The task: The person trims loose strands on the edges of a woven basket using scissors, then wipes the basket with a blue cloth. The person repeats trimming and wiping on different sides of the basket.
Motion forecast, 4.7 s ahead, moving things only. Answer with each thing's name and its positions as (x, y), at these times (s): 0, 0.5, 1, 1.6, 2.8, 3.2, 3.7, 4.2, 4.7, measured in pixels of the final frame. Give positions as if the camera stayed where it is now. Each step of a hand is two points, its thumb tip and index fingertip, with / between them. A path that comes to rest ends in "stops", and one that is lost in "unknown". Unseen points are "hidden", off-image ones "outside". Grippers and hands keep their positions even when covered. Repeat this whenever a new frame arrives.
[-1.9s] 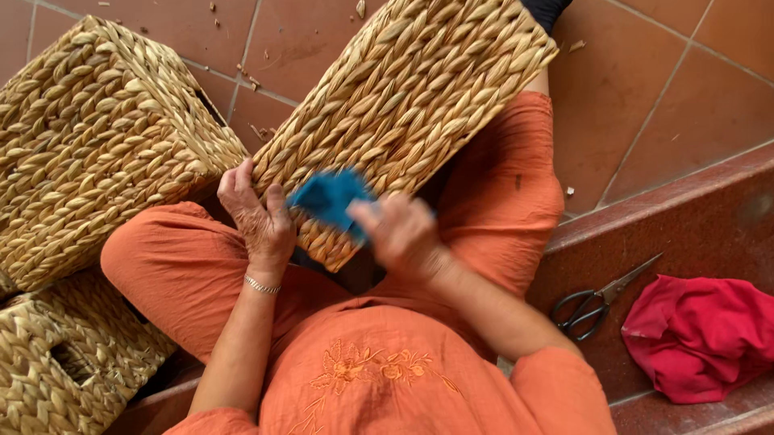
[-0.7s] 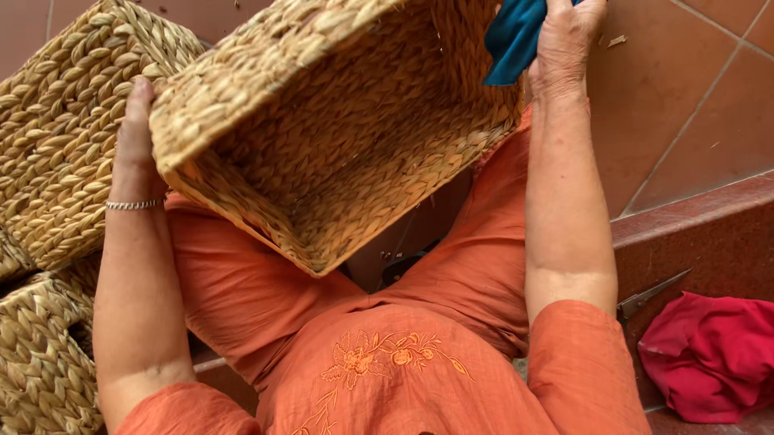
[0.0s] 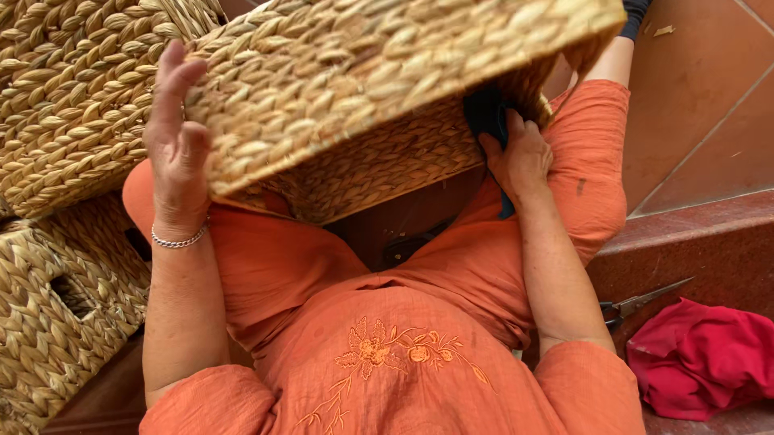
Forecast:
rectangular woven basket: (387, 97) (392, 76) (418, 68) (434, 52) (411, 83) (409, 73) (430, 66) (438, 73) (444, 78)
blue cloth: (487, 121) (534, 99) (564, 134) (477, 35) stops
black-handled scissors: (626, 307) (626, 307) (626, 307) (626, 307) (626, 307) (621, 297) (674, 213) (495, 50) (469, 28)
left hand: (201, 113)/(208, 69) outside unknown
right hand: (485, 137)/(510, 108) (532, 95)/(556, 74) (556, 114)/(576, 97) (484, 156)/(485, 118) (591, 327)/(609, 331) (584, 329)/(614, 334) (664, 284)/(718, 264) (542, 177)/(557, 130) (519, 156)/(529, 130)

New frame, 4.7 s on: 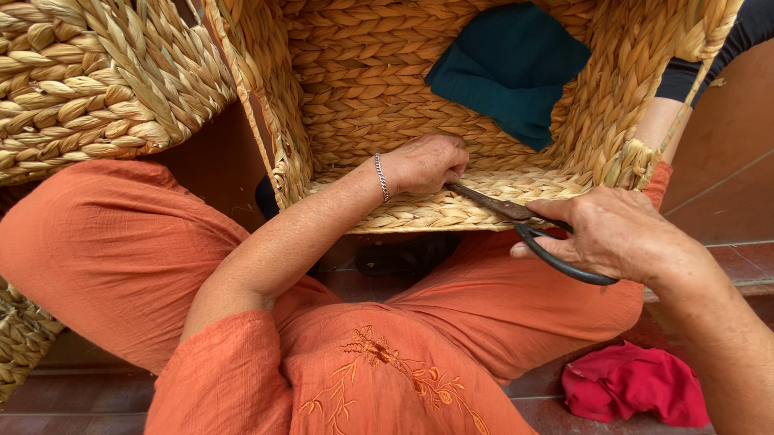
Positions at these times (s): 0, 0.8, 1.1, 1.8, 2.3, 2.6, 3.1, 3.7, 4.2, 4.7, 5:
rectangular woven basket: (453, 97) (451, 98) (449, 96) (451, 96) (448, 95) (449, 95) (437, 95) (448, 104) stops
blue cloth: (510, 70) (510, 70) (510, 70) (510, 70) (510, 70) (510, 70) (510, 70) (511, 75) (346, 113) (494, 295) (484, 286)
black-handled scissors: (530, 222) (567, 234) (571, 233) (590, 249) (582, 244) (564, 239) (554, 247) (691, 329) (602, 338) (605, 400) (605, 400)
left hand: (455, 184)/(451, 178) (441, 188)/(438, 187) (442, 187)/(438, 188) (465, 192)/(463, 189) (470, 185)/(461, 188) (467, 190)/(464, 189) (474, 177)/(471, 180) (477, 102)/(532, 86) (334, 116)/(354, 104) (463, 304)/(475, 253) (426, 296)/(431, 256)
right hand: (524, 251)/(538, 206) (565, 269)/(587, 224) (559, 267)/(580, 222) (575, 276)/(596, 223) (578, 280)/(594, 221) (559, 270)/(571, 214) (547, 267)/(551, 221) (661, 328)/(676, 308) (584, 326)/(602, 329) (567, 361)/(591, 319) (504, 291)/(514, 240)

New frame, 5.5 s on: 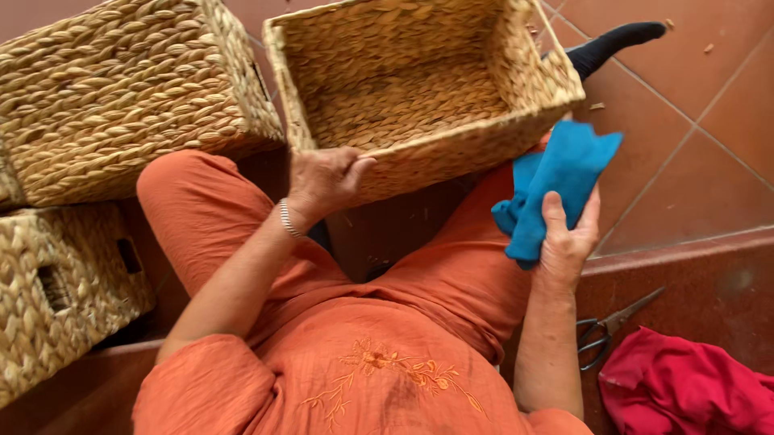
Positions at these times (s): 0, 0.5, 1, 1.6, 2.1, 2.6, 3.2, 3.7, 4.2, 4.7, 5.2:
rectangular woven basket: (417, 97) (439, 112) (416, 118) (422, 103) (425, 93) (416, 100) (421, 110) (421, 98) (405, 102) (437, 91) (429, 93)
blue cloth: (556, 187) (367, 138) (579, 22) (411, 72) (313, 179) (541, 0) (446, 66) (317, 189) outside (324, 120) (425, 57)
left hand: (369, 162)/(355, 166) (336, 128)/(340, 123) (312, 118)/(311, 126) (298, 100)/(299, 134) (294, 97)/(297, 132) (307, 104)/(306, 138) (300, 108)/(300, 140) (285, 105)/(286, 142) (274, 94)/(313, 125) (280, 95)/(317, 129) (316, 113)/(319, 135)
right hand: (547, 193)/(582, 166) (391, 186)/(373, 165) (560, 67)/(570, 35) (436, 119)/(423, 100) (344, 215)/(324, 196) (535, 42)/(531, 8) (468, 124)/(452, 103) (356, 231)/(337, 210) (500, 34)/outside (365, 149)/(355, 140) (434, 130)/(420, 98)

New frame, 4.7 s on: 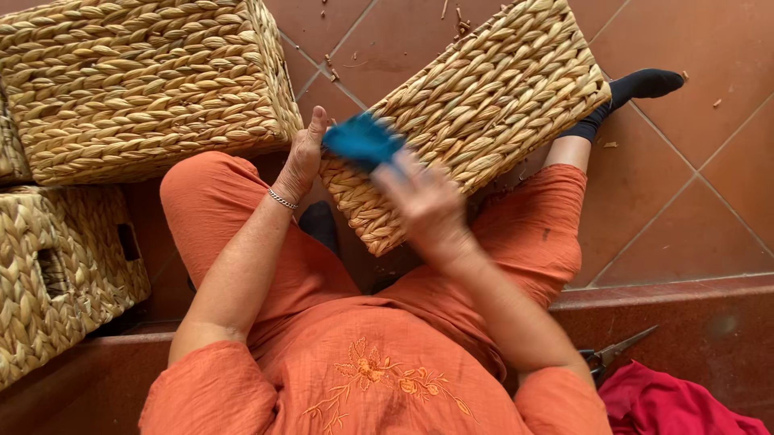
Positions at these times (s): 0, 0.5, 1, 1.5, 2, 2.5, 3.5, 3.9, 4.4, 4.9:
rectangular woven basket: (466, 121) (458, 122) (457, 132) (455, 134) (443, 139) (433, 124) (404, 97) (401, 157) (396, 153) (414, 147)
blue cloth: (363, 143) (469, 95) (538, 86) (353, 232) (566, 99) (413, 176) (553, 53) (542, 126) (467, 125) (526, 97)
left hand: (315, 108)/(344, 144) (347, 129)/(346, 150) (343, 124)/(347, 144) (337, 127)/(337, 150) (328, 117)/(330, 138) (308, 104)/(311, 125) (254, 61)/(268, 75) (260, 98)/(263, 83) (256, 68)/(287, 65) (299, 80)/(286, 65)
right hand: (400, 177)/(392, 166) (468, 165)/(460, 134) (547, 140)/(533, 111) (387, 268)/(364, 258) (558, 111)/(571, 87) (441, 207)/(434, 193) (556, 42)/(574, 28) (549, 104)/(561, 105) (456, 173)/(469, 142) (516, 135)/(536, 107)

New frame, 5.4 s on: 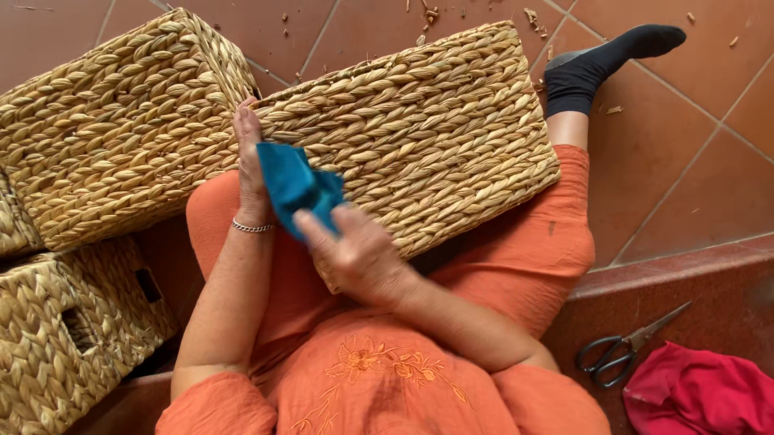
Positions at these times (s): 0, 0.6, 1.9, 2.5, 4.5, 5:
rectangular woven basket: (405, 145) (395, 147) (396, 143) (409, 142) (153, 130) (153, 140)
blue cloth: (298, 187) (386, 159) (561, 130) (396, 61) (176, 53) (143, 65)
left hand: (259, 115)/(254, 91) (246, 107)/(250, 93) (242, 100)/(251, 76) (257, 112)/(250, 92) unknown
right hand: (337, 228)/(318, 201) (408, 209)/(405, 179) (545, 151)/(578, 128) (416, 105)/(422, 70) (184, 60)/(185, 9) (149, 71)/(147, 18)

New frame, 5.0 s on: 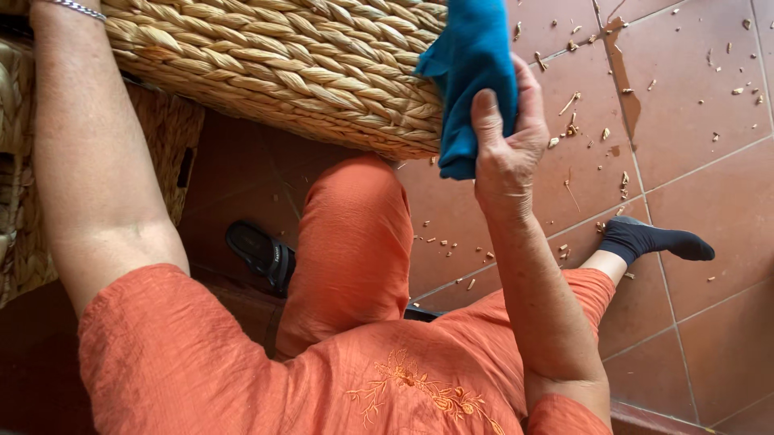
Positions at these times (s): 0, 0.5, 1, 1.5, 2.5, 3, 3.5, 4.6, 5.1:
rectangular woven basket: (290, 60) (329, 2) stops
blue cloth: (472, 79) (528, 131) (494, 263) (515, 308) (581, 264) (493, 204) (459, 155) (525, 175) (552, 222)
rectangular woven basket: hidden hidden outside outside outside outside outside outside (710, 314)
right hand: (484, 92)/(505, 55) (552, 142)/(543, 121) (508, 256)/(502, 250) (531, 314)/(529, 289) (731, 311)/(742, 301) outside outside outside outside

